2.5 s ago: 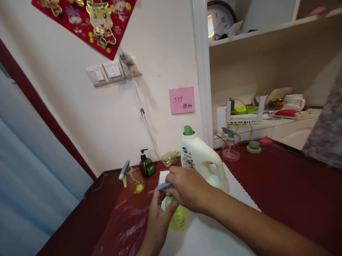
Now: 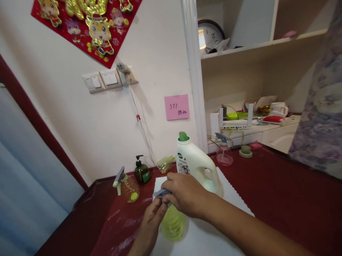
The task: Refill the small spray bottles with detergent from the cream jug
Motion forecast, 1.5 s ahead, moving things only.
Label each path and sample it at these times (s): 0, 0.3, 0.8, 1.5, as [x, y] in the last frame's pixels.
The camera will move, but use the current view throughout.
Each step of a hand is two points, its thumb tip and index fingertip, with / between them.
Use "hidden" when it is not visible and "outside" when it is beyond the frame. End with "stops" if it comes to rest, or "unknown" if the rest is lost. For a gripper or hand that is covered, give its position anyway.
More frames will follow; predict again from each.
right hand: [164, 197]/[167, 195] [164, 198]/[166, 197] [166, 198]/[165, 197] [172, 196]/[169, 169]

